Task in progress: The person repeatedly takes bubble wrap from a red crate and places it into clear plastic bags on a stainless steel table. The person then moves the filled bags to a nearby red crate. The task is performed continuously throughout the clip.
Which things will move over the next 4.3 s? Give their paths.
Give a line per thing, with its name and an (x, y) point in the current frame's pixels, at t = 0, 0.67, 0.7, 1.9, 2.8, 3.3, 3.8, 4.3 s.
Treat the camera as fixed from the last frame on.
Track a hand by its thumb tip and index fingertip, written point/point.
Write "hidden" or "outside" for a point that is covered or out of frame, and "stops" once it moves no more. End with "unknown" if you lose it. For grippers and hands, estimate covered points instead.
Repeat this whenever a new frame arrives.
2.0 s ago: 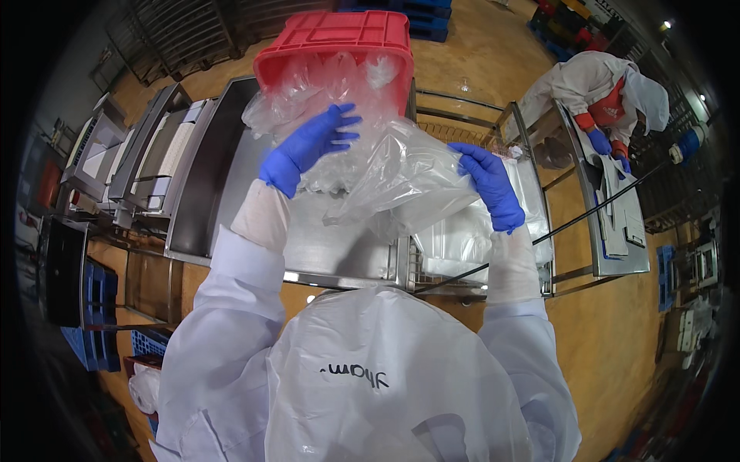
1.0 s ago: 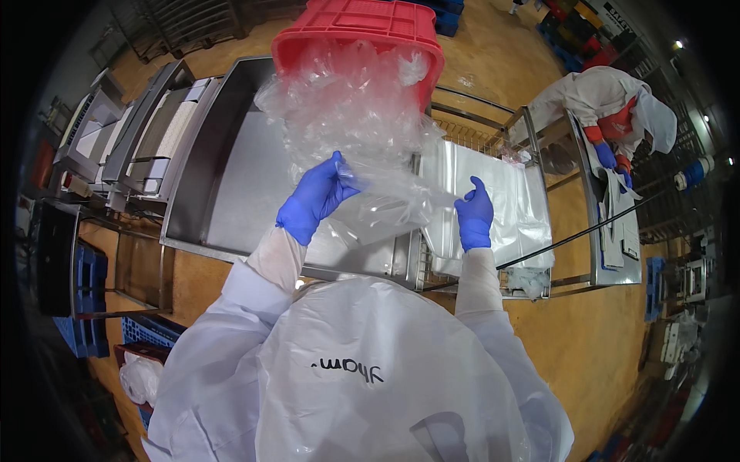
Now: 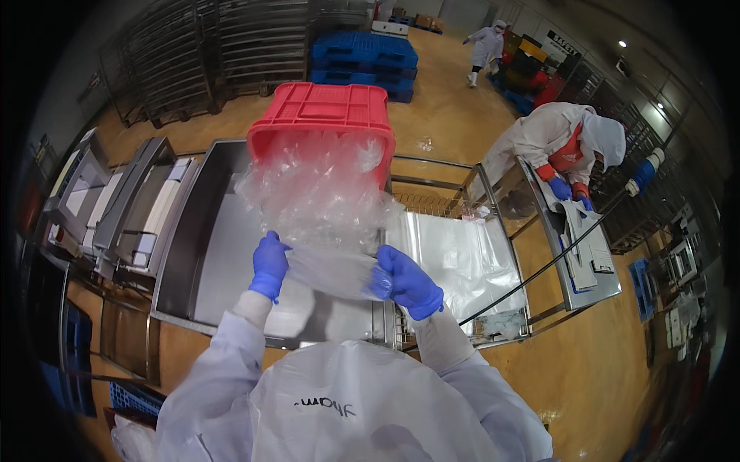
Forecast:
clear plastic bag: (335, 273) (338, 262) (340, 266) (331, 261) (324, 249) (341, 190) hidden hidden
left hand: (288, 255)/(294, 248) (285, 256)/(285, 254) (284, 256)/(285, 253) (259, 266)/(261, 258) (282, 309)/(296, 266) (349, 173)/(338, 152) (293, 181)/(298, 166) (291, 204)/(279, 179)
right hand: (386, 275)/(390, 265) (387, 266)/(381, 263) (392, 263)/(386, 259) (409, 250)/(404, 246) (358, 188)/(358, 171) (363, 205)/(364, 184) (334, 203)/(342, 175) (406, 259)/(414, 249)

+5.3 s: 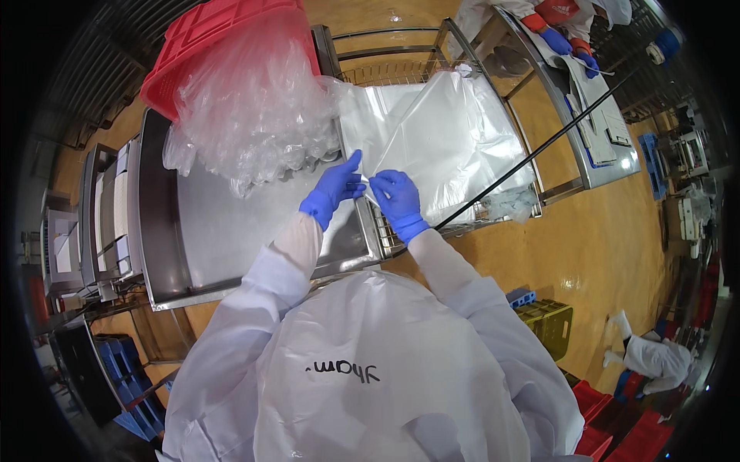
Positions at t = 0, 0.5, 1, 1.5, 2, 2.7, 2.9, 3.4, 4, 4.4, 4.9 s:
clear plastic bag: (434, 150) (424, 156) (270, 179) (276, 242) (267, 233) (261, 209) (271, 204) (275, 201) (273, 198) (271, 191) (262, 179)
clear plastic bag: hidden (445, 140) (487, 112) (448, 122) stops
left hand: (358, 156)/(364, 170) (354, 173)/(354, 171) (169, 215)/(172, 203) (266, 193)/(271, 183) (257, 200)/(244, 171) (224, 226)/(224, 220) (219, 225)/(224, 216) (232, 217)/(234, 208) (229, 206)/(233, 203) (222, 203)/(226, 198) (198, 219)/(199, 206)
right hand: (376, 187)/(373, 182) (363, 191)/(369, 178) (511, 111)/(526, 103) (264, 202)/(268, 193) (256, 199)/(230, 146) (296, 190)/(288, 170) (328, 174)/(321, 159) (322, 160)/(320, 150) (314, 167)/(312, 160) (323, 158)/(324, 160) (351, 134)/(347, 130)

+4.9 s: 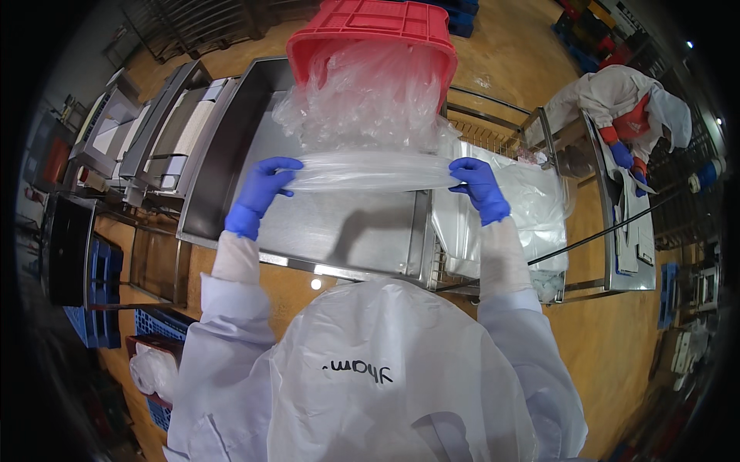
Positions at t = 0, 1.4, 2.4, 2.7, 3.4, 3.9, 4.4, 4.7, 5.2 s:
clear plastic bag: (372, 173) (297, 109) (314, 55) stops
clear plastic bag: (530, 202) (530, 202) (513, 196) (456, 198) (437, 200) (422, 186) (394, 182) (371, 185) (370, 182)
left hand: (293, 176)/(300, 166) (277, 167)/(278, 141) (364, 152)/(371, 140) (388, 196)/(382, 190) (379, 188)/(376, 187) (384, 180)/(387, 175) (359, 182)/(360, 180) (340, 175)/(344, 175) (279, 139)/(289, 157)
right hand: (453, 173)/(451, 168) (387, 94)/(390, 77) (468, 207)/(469, 198) (490, 194)/(521, 194) (421, 217)/(418, 209) (393, 208)/(396, 194) (379, 171)/(383, 171) (364, 164)/(377, 158) (429, 177)/(441, 155)

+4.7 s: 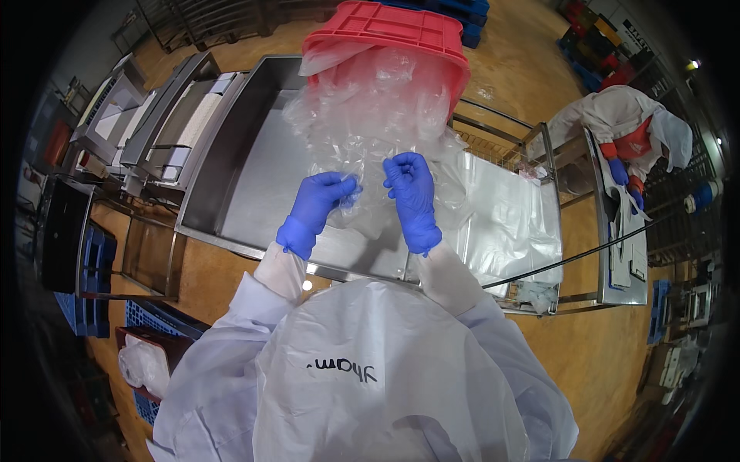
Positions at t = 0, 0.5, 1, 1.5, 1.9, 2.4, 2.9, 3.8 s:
clear plastic bag: (382, 191) (377, 184) (321, 192) (350, 187) (385, 209) (386, 193) (384, 192) (341, 165)
left hand: (352, 179)/(356, 179) (294, 138)/(302, 157) (317, 165)/(323, 143) (300, 174)/(312, 166) (348, 187)/(350, 178) (337, 179)/(338, 174) (326, 174)/(328, 167) (252, 175)/(253, 167)
right hand: (378, 169)/(390, 165) (436, 187)/(450, 166) (338, 213)/(317, 214) (406, 212)/(409, 208) (433, 203)/(432, 191) (434, 194)/(434, 193) (432, 179)/(434, 169) (442, 149)/(444, 141)

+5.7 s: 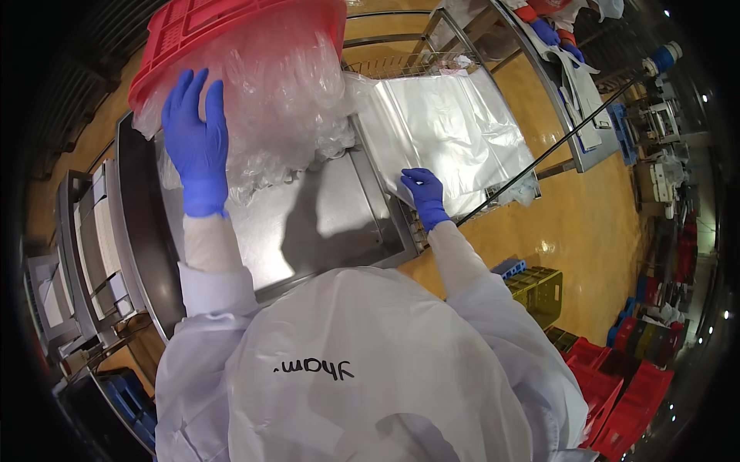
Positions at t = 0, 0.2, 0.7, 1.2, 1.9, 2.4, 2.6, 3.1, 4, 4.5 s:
clear plastic bag: (445, 139) (443, 143) (434, 134) (448, 150) (266, 209) (303, 226) (313, 242) (306, 222) (350, 228) (377, 184)
clear plastic bag: hidden hidden hidden (471, 140) (501, 86) (489, 137) stops
left hand: (220, 87)/(206, 72) (263, 168)/(259, 151) (360, 186)/(365, 193) (394, 159)/(394, 161) (151, 288)/(153, 271) (294, 211)/(295, 197) (310, 211)/(309, 200) (329, 216)/(327, 214) (301, 175)/(292, 188) (315, 171)/(318, 150)
right hand: (404, 177)/(406, 170) (393, 174)/(395, 168) (407, 152)/(409, 148) (412, 190)/(416, 179) (492, 110)/(497, 100) (326, 201)/(316, 184) (323, 205)/(312, 196) (330, 189)/(328, 187) (377, 201)/(389, 158) (415, 219)/(404, 202)

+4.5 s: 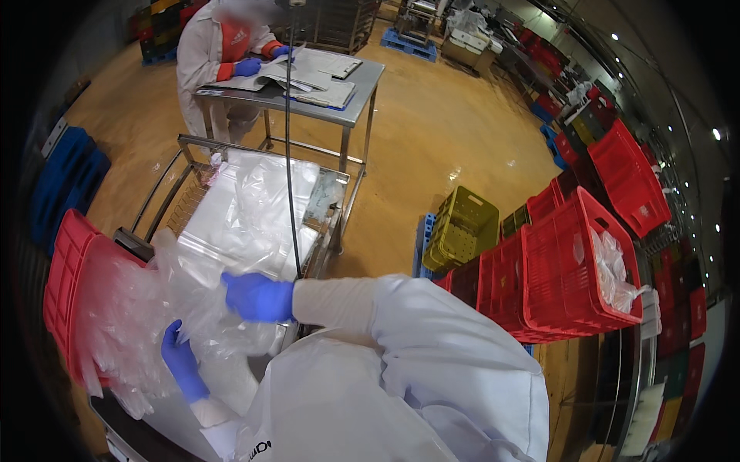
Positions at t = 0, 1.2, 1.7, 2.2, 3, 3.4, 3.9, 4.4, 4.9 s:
clear plastic bag: (208, 312) (173, 308) (165, 322) (160, 320) (176, 302) (198, 277) (234, 237) (237, 244) (251, 232)
left hand: (185, 335)/(176, 321) (165, 368)/(164, 360) (155, 373)/(143, 367) (147, 372)/(142, 367) (155, 352)/(153, 347) (157, 325)/(155, 313) (152, 313)/(145, 301) (295, 216)/(281, 156) (208, 317)/(202, 283)
right hand: (246, 309)/(231, 306) (187, 255)/(184, 253) (182, 261)/(170, 255) (166, 257)/(163, 250) (197, 237)/(194, 242) (249, 224)/(237, 225) (309, 185)/(305, 179) (278, 197)/(277, 194) (284, 185)/(279, 179)

